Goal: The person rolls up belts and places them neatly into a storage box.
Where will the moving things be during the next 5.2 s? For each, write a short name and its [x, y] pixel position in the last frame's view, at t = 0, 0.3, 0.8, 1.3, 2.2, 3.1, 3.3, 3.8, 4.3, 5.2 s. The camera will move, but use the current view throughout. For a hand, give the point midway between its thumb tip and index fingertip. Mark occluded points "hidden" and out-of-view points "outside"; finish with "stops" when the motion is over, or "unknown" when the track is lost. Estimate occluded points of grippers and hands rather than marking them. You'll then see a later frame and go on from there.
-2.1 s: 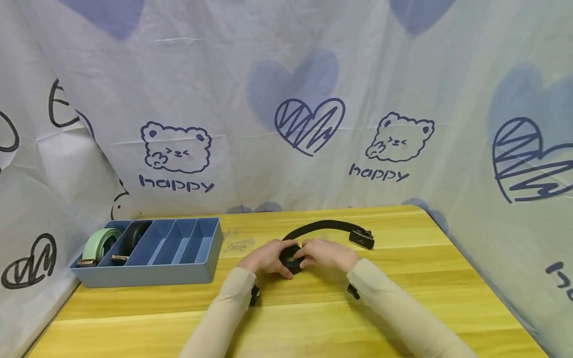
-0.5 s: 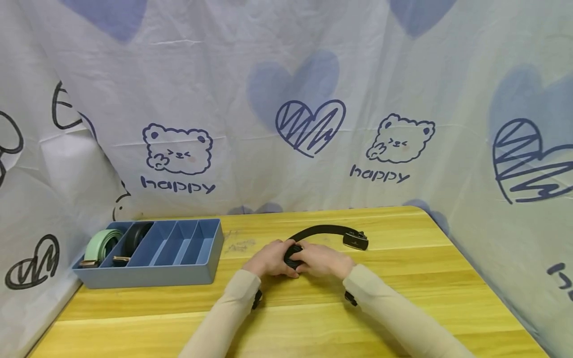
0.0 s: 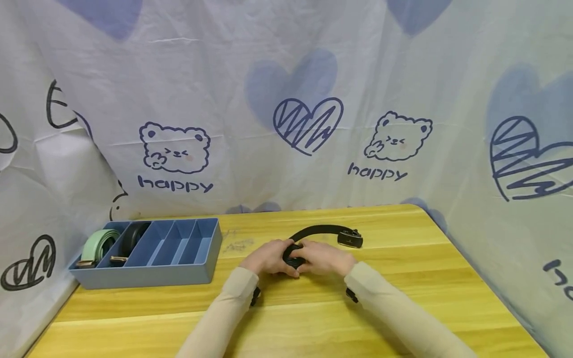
right hand: [290, 261] [290, 259] [290, 259] [289, 259] [297, 239] [323, 234] [307, 240] [291, 254] stops

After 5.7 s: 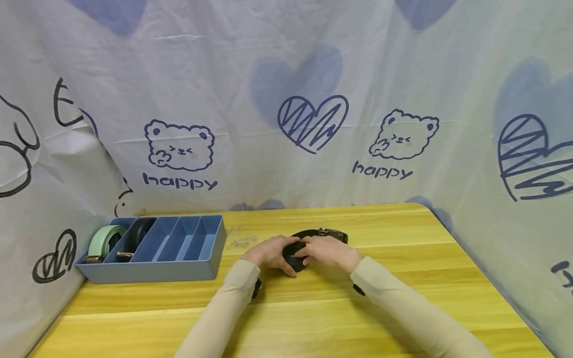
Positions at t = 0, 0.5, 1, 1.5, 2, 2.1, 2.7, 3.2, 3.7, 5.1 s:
black belt with dark metal buckle: [295, 254] [296, 250] [295, 248] [297, 247] [298, 247] [298, 246] [301, 247] [300, 247] [294, 243] [273, 211]
left hand: [297, 252] [298, 250] [299, 253] [298, 248] [300, 248] [300, 248] [299, 246] [299, 244] [290, 233] [272, 206]
right hand: [296, 257] [294, 259] [292, 260] [295, 256] [296, 255] [296, 254] [297, 249] [297, 253] [297, 248] [277, 227]

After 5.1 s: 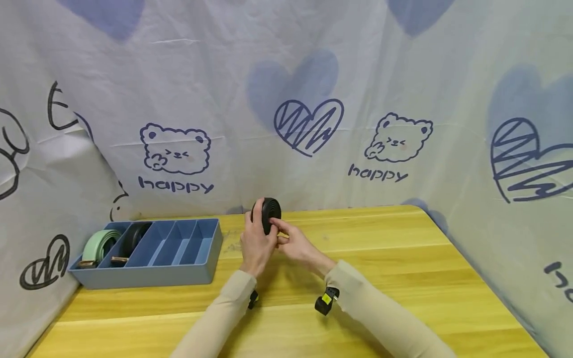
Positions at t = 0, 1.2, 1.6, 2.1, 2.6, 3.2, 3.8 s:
black belt with dark metal buckle: [269, 214] [201, 203] [149, 201] [155, 219] [163, 229] [164, 229] hidden
left hand: [268, 208] [193, 194] [146, 194] [156, 211] [167, 222] [168, 221] [191, 218]
right hand: [273, 230] [243, 248] [213, 260] stops

